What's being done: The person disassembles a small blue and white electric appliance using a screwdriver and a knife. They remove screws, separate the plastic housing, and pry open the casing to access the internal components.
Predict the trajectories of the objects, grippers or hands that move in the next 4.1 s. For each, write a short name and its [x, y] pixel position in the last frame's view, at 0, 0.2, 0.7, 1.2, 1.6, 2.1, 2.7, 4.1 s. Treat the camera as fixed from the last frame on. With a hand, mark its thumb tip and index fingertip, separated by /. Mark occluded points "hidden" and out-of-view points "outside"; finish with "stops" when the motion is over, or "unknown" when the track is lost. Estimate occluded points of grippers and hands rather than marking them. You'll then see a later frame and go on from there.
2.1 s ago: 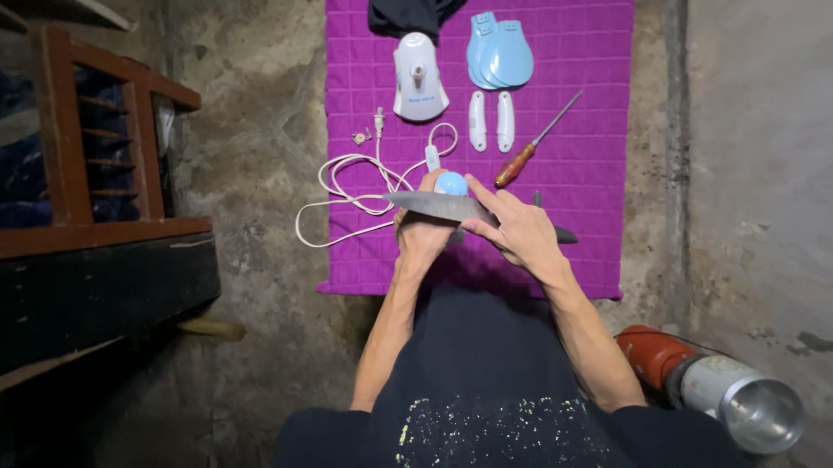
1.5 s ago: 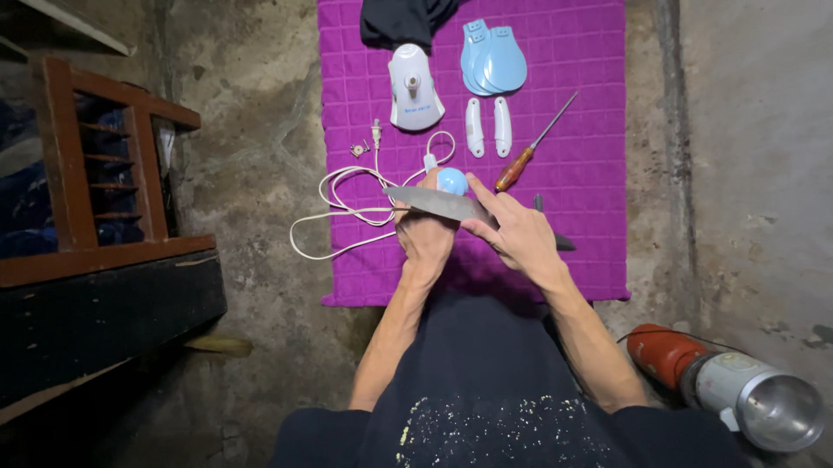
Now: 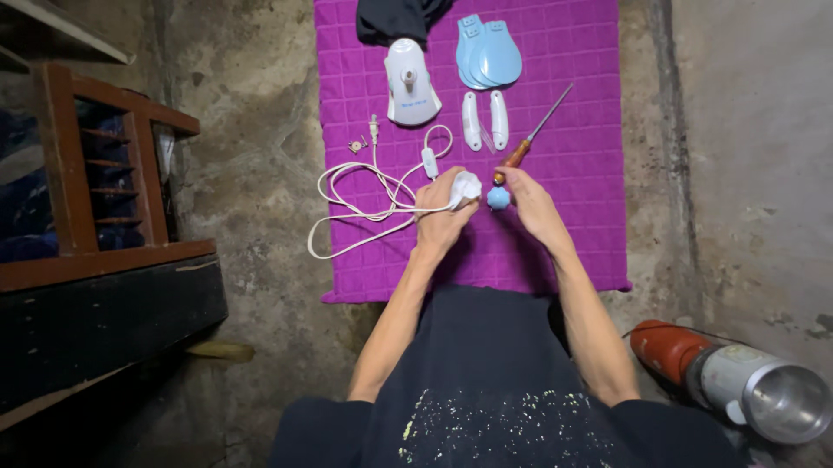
white and blue fan motor with cord: [462, 191] [448, 187] [432, 188] [428, 195] [418, 195] [419, 191] [428, 188] [428, 188]
round blue scalloped cap: [498, 198] [498, 198] [511, 191] [524, 185] [535, 180] [521, 180] [525, 209] hidden
kitchen knife with black handle: hidden hidden [494, 195] [544, 177] [561, 174] [544, 180] [545, 192] [523, 76]
left hand: [479, 200]/[461, 169] [466, 197]/[445, 170] [452, 192]/[423, 169] [445, 201]/[416, 173] [434, 199]/[404, 178] [434, 197]/[407, 178] [431, 227]/[418, 238] [462, 201]/[464, 193]
right hand: [511, 170]/[498, 167] [502, 191]/[514, 185] [488, 210]/[504, 190] [534, 187]/[555, 179] [554, 181]/[533, 177] [540, 177]/[517, 182] [529, 206]/[520, 199] [528, 99]/[534, 79]

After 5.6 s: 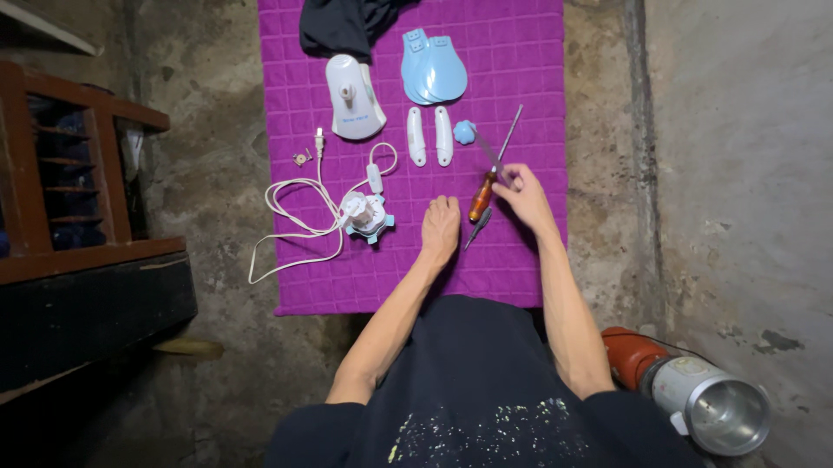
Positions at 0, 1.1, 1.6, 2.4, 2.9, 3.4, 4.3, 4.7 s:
white and blue fan motor with cord: [366, 214] [366, 214] [366, 214] [394, 225] [394, 236] [393, 243] stops
kitchen knife with black handle: [500, 169] [482, 193] [446, 214] [366, 277] stops
small black screwdriver: [479, 226] [479, 226] [479, 226] [479, 226] [466, 255] [417, 231] [397, 235] [396, 236]
long screwdriver with amber handle: [493, 172] [465, 184] stops
left hand: [447, 214]/[449, 206] [389, 125]/[390, 120] [377, 258]/[370, 253] [409, 231]/[394, 209] [407, 244]/[395, 217] [407, 254]/[392, 227] stops
right hand: [494, 186]/[504, 173] [490, 202]/[500, 197] [499, 200]/[486, 207] [457, 240]/[463, 236] [465, 231]/[484, 229] [438, 217]/[440, 213] [409, 227]/[415, 219] [408, 228]/[412, 221]

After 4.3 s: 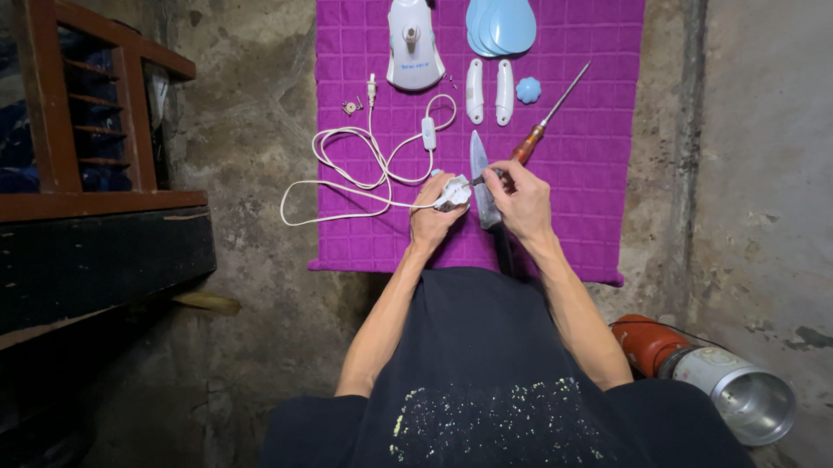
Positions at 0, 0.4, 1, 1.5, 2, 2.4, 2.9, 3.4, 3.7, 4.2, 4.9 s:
small black screwdriver: [482, 179] [480, 180] [480, 181] [477, 180] [475, 185] [462, 178] [474, 187] hidden hidden hidden hidden
right hand: [486, 174]/[492, 167] [486, 175]/[490, 168] [484, 175]/[489, 170] [486, 167]/[489, 169] [482, 185]/[491, 178] [457, 182]/[459, 172] [480, 187]/[488, 189] [491, 195]/[498, 191] [492, 199]/[497, 197] [493, 195]/[497, 192] [482, 184]/[493, 184]

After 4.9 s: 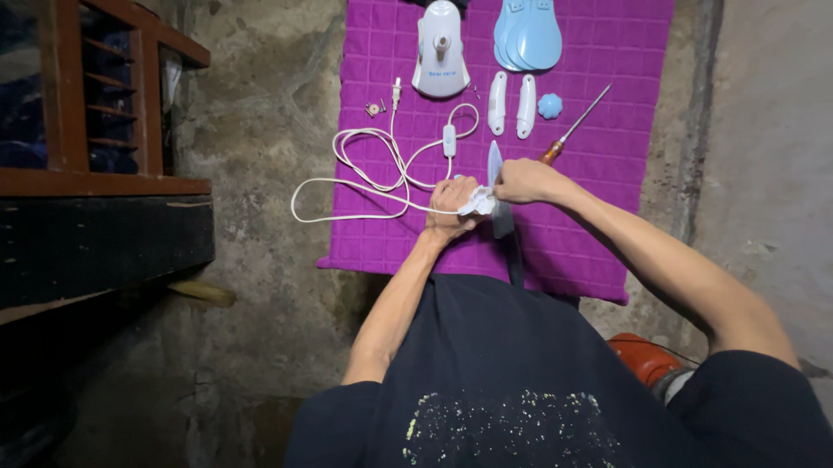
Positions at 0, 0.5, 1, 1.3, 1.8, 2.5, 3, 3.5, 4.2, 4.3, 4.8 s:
white and blue fan motor with cord: [479, 203] [475, 200] [473, 199] [474, 196] [477, 194] [476, 188] [474, 191] [473, 189] [466, 193] [465, 191] [469, 185]
left hand: [490, 210]/[475, 192] [484, 204]/[476, 190] [488, 207]/[477, 181] [488, 201]/[477, 184] [485, 199]/[477, 184] [485, 191]/[476, 179] [484, 193]/[476, 179] [483, 194]/[476, 176] [484, 189]/[473, 174] stops
right hand: [496, 192]/[507, 193] [501, 195]/[506, 192] [494, 198]/[501, 191] [487, 182]/[492, 176] [499, 180]/[504, 180] [495, 174]/[503, 175] [481, 173]/[490, 161] [484, 173]/[487, 155] [475, 185]/[476, 179] [471, 174]/[473, 162] [479, 177]/[479, 163]

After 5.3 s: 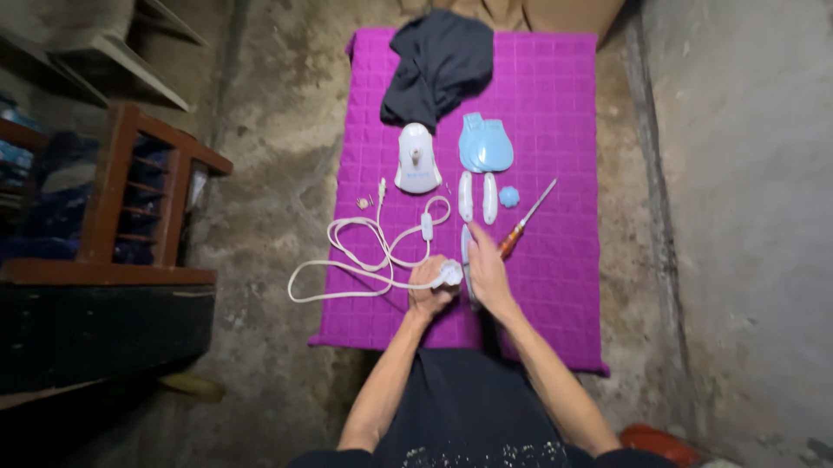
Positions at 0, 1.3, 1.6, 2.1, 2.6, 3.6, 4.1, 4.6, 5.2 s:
white and blue fan motor with cord: [448, 276] [449, 276] [449, 276] [450, 279] [446, 281] [438, 290] stops
small black screwdriver: [472, 237] [467, 263] [475, 264] [484, 271] [458, 278] hidden hidden hidden [458, 283]
left hand: [457, 282]/[450, 267] [456, 280]/[448, 268] [456, 280]/[449, 269] [457, 280]/[449, 270] [455, 282]/[446, 273] [461, 295]/[446, 275] [452, 302]/[445, 281] stops
right hand: [472, 242]/[473, 226] [468, 251]/[476, 259] [474, 265]/[469, 251] [484, 278]/[476, 266] [460, 284]/[451, 271] [454, 288]/[458, 287] [455, 289]/[460, 284] [451, 291]/[454, 284] [454, 290]/[451, 278]

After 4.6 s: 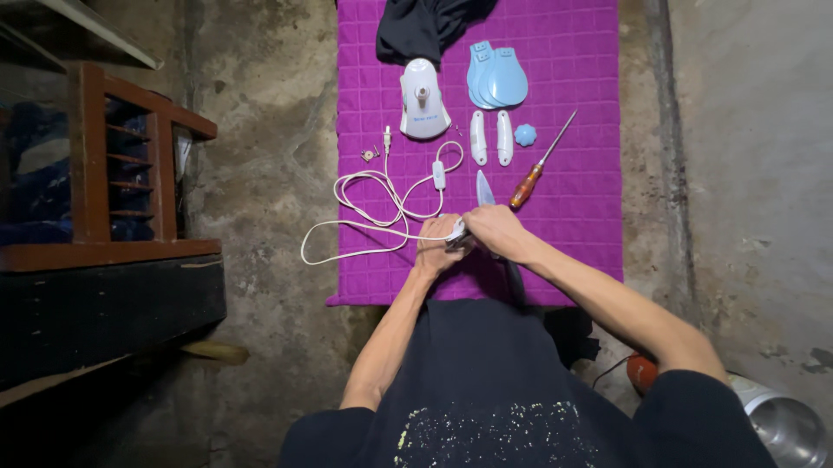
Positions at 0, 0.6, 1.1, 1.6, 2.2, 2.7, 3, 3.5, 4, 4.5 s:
small black screwdriver: hidden [477, 224] [494, 225] [494, 224] [493, 222] [485, 222] [485, 219] [499, 220] hidden hidden
right hand: [470, 233]/[472, 226] [475, 232]/[468, 221] [495, 228]/[499, 222] [491, 227]/[495, 223] [488, 227]/[491, 219] [487, 212]/[495, 203] [484, 230]/[481, 209] [493, 226]/[510, 221] [481, 233]/[486, 234] [482, 233]/[483, 228]

